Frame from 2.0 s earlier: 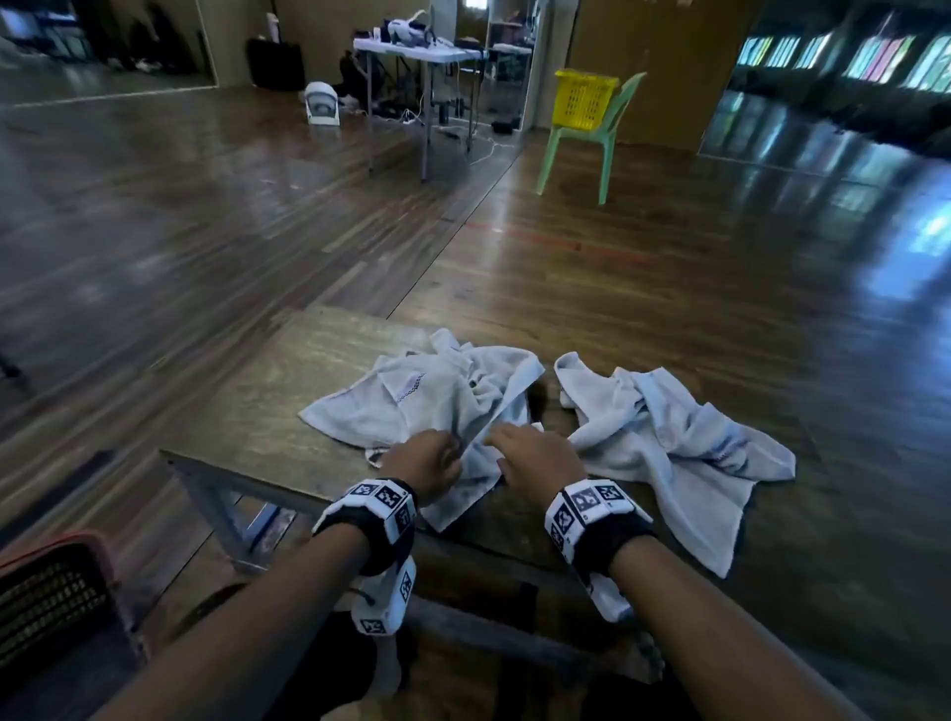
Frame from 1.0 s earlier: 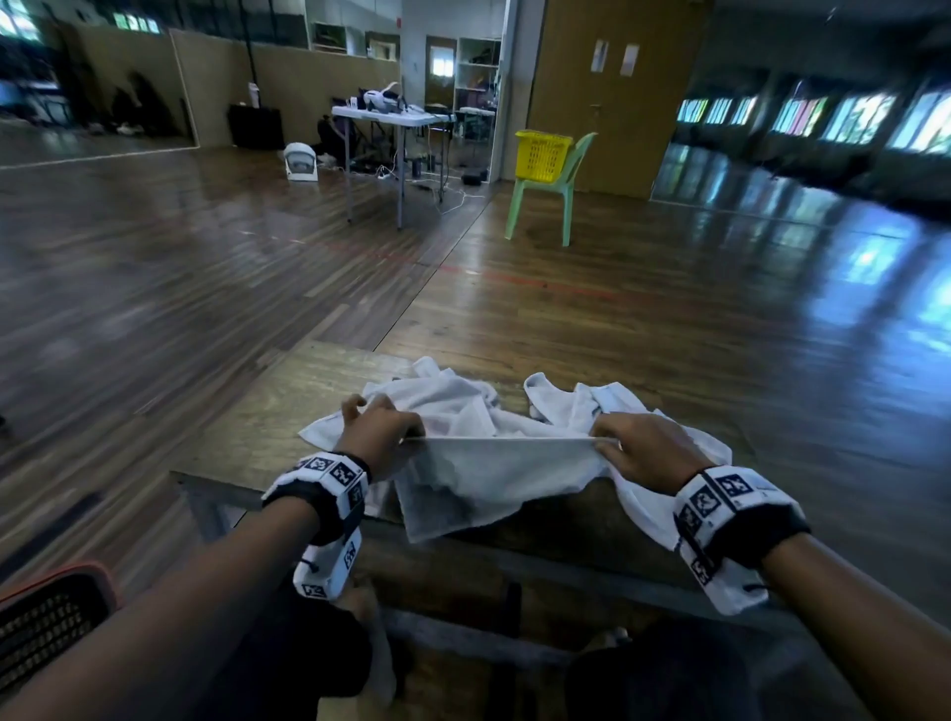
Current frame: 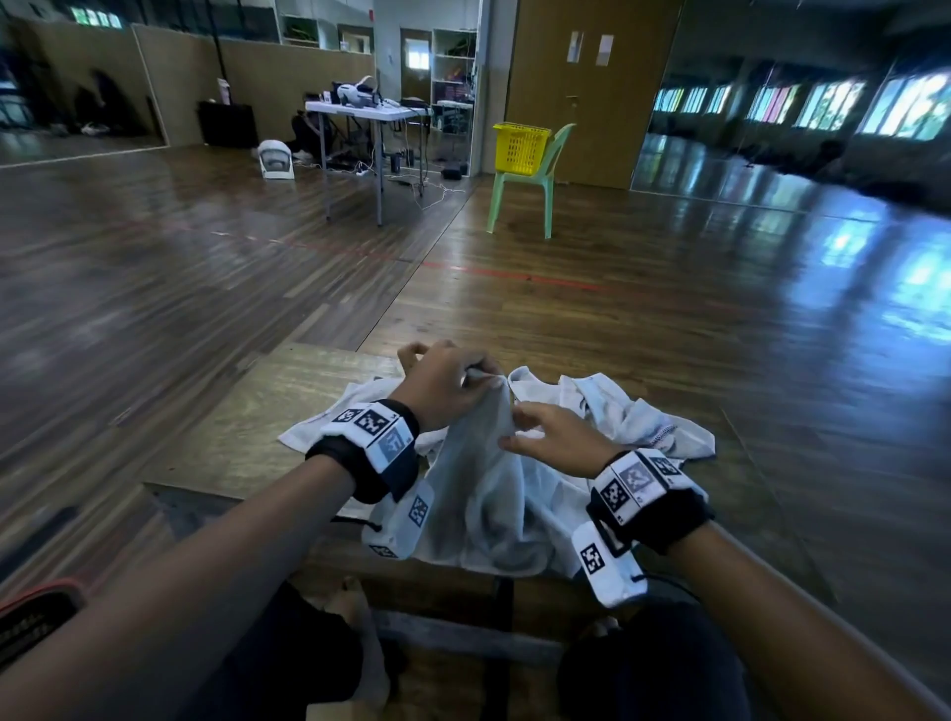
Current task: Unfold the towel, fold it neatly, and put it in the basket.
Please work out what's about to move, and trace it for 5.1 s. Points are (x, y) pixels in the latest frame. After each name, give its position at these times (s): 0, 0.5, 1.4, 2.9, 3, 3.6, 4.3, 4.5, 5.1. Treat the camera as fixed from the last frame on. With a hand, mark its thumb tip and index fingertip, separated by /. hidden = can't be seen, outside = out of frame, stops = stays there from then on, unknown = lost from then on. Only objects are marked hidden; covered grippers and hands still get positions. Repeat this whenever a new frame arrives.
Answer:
white towel with checkered stripe: (487, 491) (491, 484) (531, 493) (589, 484) (588, 485) (545, 477) (549, 247) (609, 116) (581, 213)
left hand: (498, 376)/(497, 378) (490, 384)/(485, 384) (535, 427)/(522, 442) (576, 420)/(574, 420) (565, 440)/(554, 439) (430, 451)/(403, 463) outside unknown
right hand: (499, 443)/(495, 423) (503, 424)/(524, 418) (546, 399)/(550, 400) (635, 360)/(633, 357) (638, 358)/(636, 356) (649, 370)/(650, 369) outside unknown

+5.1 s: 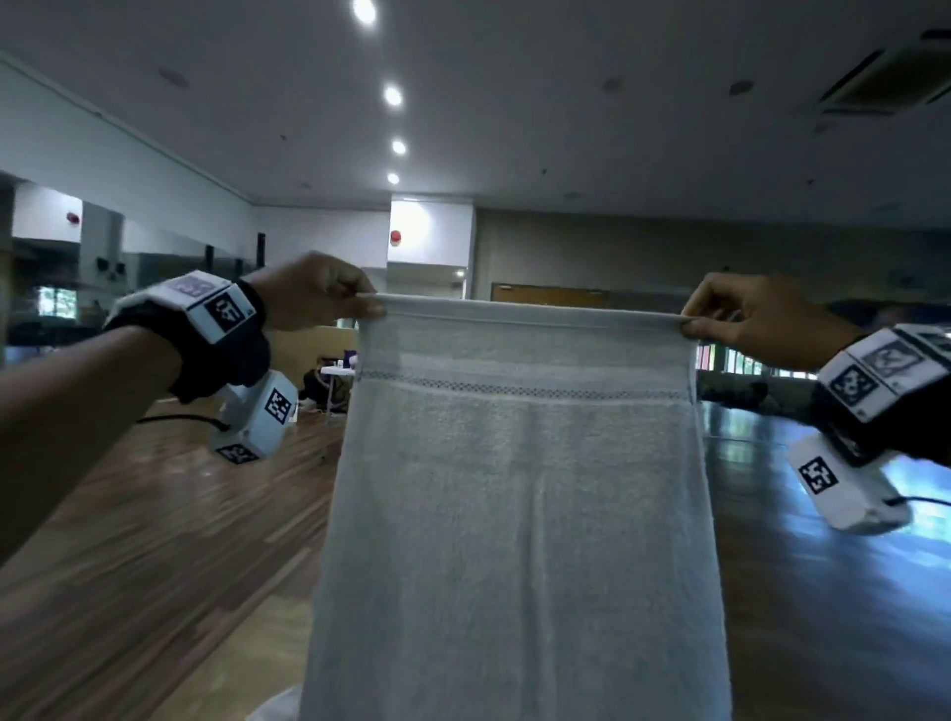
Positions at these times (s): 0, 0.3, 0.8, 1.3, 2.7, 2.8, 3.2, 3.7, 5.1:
white towel with checkered stripe: (523, 505) (524, 569) (505, 582) outside outside outside outside outside outside
left hand: (381, 317)/(375, 318) (406, 404)/(398, 404) (416, 439)/(410, 438) outside outside outside outside outside (384, 693)/(377, 691)
right hand: (678, 334)/(687, 326) (633, 412)/(640, 409) (621, 459)/(626, 460) outside outside outside outside outside outside

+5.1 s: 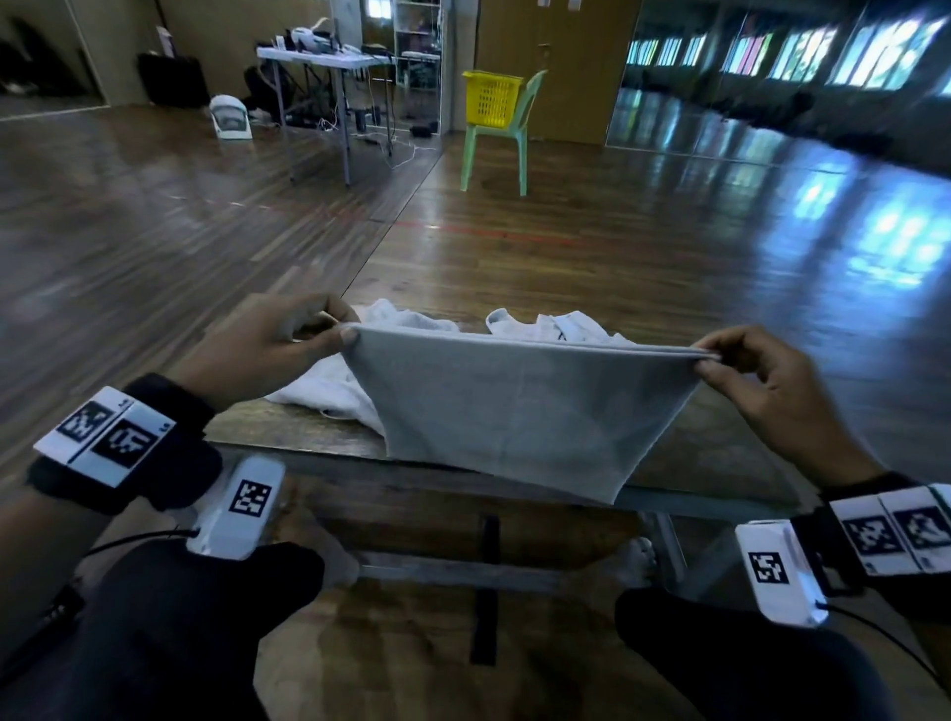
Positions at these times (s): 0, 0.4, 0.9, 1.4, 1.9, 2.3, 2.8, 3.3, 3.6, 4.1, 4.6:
white towel with checkered stripe: (517, 404) (509, 454) (491, 388) (487, 436) (484, 416) (485, 406) (484, 419) (484, 423) (486, 425) (503, 420) (493, 446)
left hand: (356, 334)/(352, 338) (366, 322)/(358, 340) (377, 302)/(377, 299) (384, 470)/(389, 460) (392, 399)/(398, 399) (385, 378)/(382, 378) (383, 430)/(384, 426) (389, 459)/(386, 451) (370, 476)/(382, 454) (384, 399)/(381, 395) (396, 391)/(396, 392)
right hand: (693, 365)/(690, 359) (681, 355)/(679, 350) (613, 320)/(608, 314) (598, 469)/(590, 459) (569, 439)/(570, 437) (599, 392)/(594, 385) (599, 447)/(594, 437) (588, 468)/(581, 453) (585, 486)/(583, 464) (621, 420)/(612, 410) (591, 414)/(586, 413)

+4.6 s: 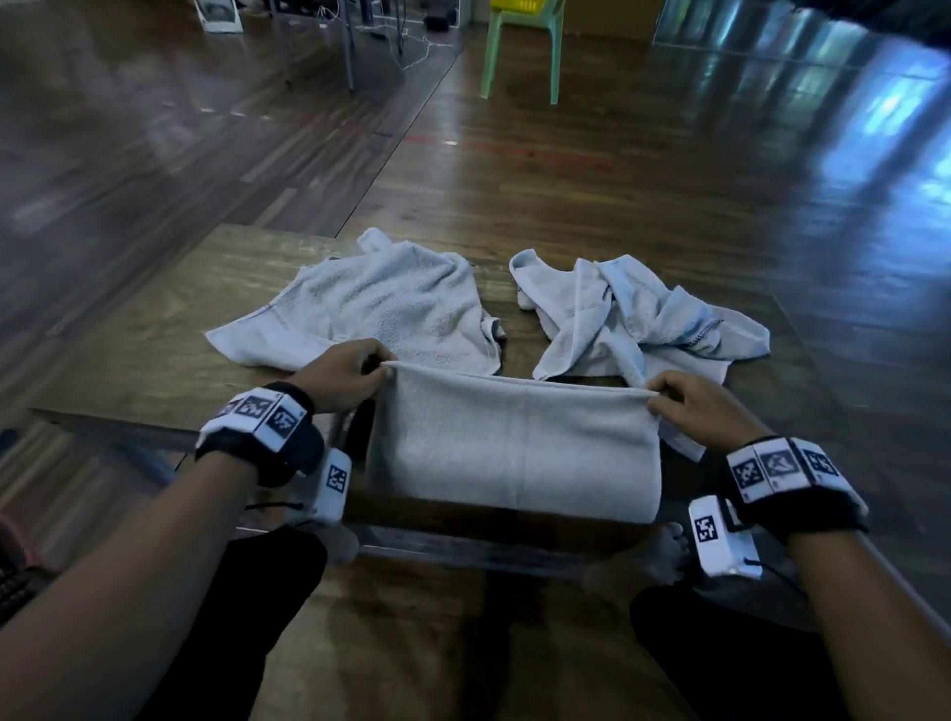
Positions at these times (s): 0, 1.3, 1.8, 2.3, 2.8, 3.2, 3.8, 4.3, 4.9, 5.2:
white towel with checkered stripe: (517, 443) (512, 445) (488, 422) (471, 411) (479, 411) (535, 423) (479, 421) (469, 419) stops
left hand: (391, 367)/(391, 367) (459, 436)/(437, 383) (462, 407)/(437, 366) (568, 510)/(563, 485) (589, 525)/(582, 495) (617, 490)/(608, 471) (411, 417)/(404, 435) (387, 402)/(383, 421) (412, 409)/(398, 407) (410, 406)/(389, 404)
right hand: (648, 403)/(642, 403) (570, 429)/(589, 392) (542, 443)/(556, 402) (609, 411)/(607, 398) (609, 417)/(617, 418) (676, 374)/(662, 373) (491, 337)/(491, 339) (466, 342)/(472, 346) (458, 359)/(467, 351) (476, 357)/(495, 366)

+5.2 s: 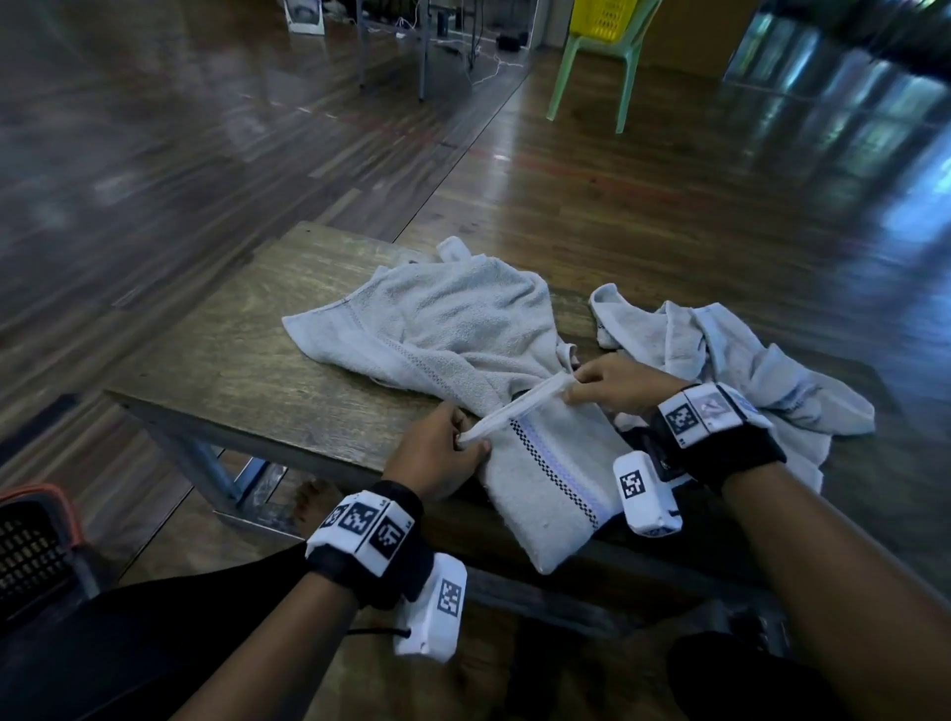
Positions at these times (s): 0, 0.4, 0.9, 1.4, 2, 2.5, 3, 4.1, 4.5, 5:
white towel with checkered stripe: (550, 470) (592, 468) (642, 521) (639, 533) (653, 528) (652, 525) (642, 521) (666, 683) outside outside
left hand: (489, 442)/(469, 437) (535, 401)/(521, 380) (595, 433)/(587, 421) (592, 451)/(597, 449) (625, 448)/(634, 440) (655, 494)/(638, 441) (585, 452)/(567, 455) (596, 626)/(594, 612) outside/(825, 704) unknown
right hand: (561, 398)/(580, 410) (641, 410)/(641, 391) (698, 469)/(698, 457) (689, 480)/(693, 476) (693, 473)/(701, 468) (669, 497)/(681, 456) (731, 497)/(726, 498) (796, 695)/(752, 628) outside (326, 503)/(276, 513)

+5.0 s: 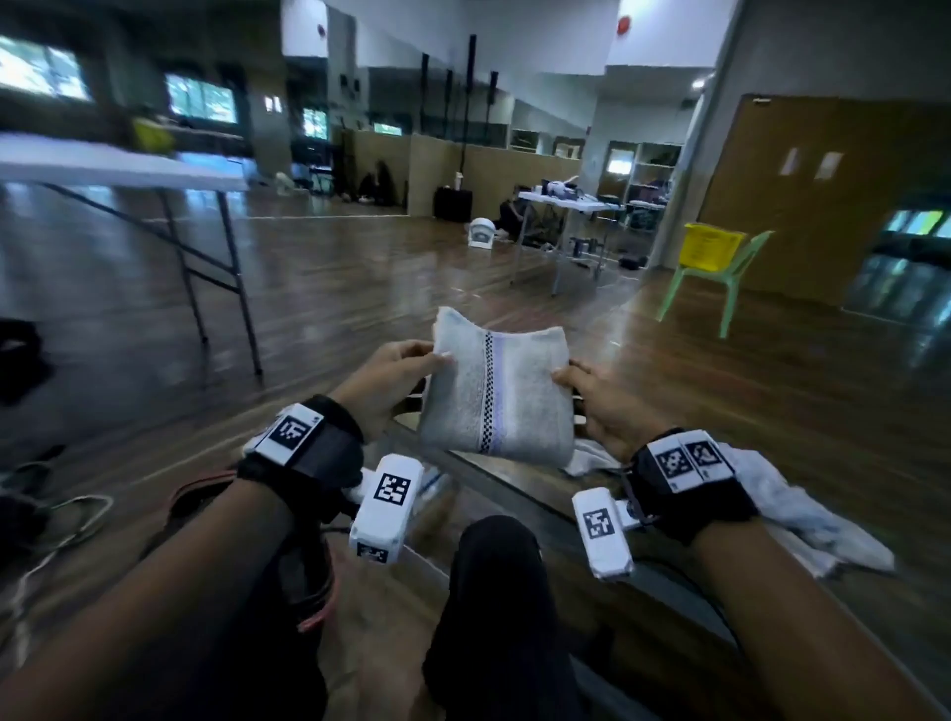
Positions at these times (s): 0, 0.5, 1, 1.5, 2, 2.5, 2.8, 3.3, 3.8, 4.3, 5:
white towel with checkered stripe: (498, 389) (228, 458) (238, 569) (256, 559) (256, 560) (255, 560) (254, 561) (260, 552) stops
left hand: (454, 354)/(459, 356) (158, 446)/(168, 445) (205, 568)/(202, 571) (226, 565)/(221, 574) (219, 563)/(214, 566) (241, 562)/(230, 551) (243, 563)/(230, 548) (243, 498)/(232, 513) (305, 360)/(285, 370) (472, 364)/(457, 367) (544, 443)/(557, 428)
right hand: (551, 371)/(543, 370) (284, 422)/(272, 417) (273, 542)/(268, 547) (283, 545)/(281, 553) (284, 542)/(287, 542) (263, 558)/(276, 537) (262, 559)/(273, 536) (272, 509)/(287, 516) (359, 372)/(380, 384) (530, 389)/(541, 400) (574, 461)/(574, 452)

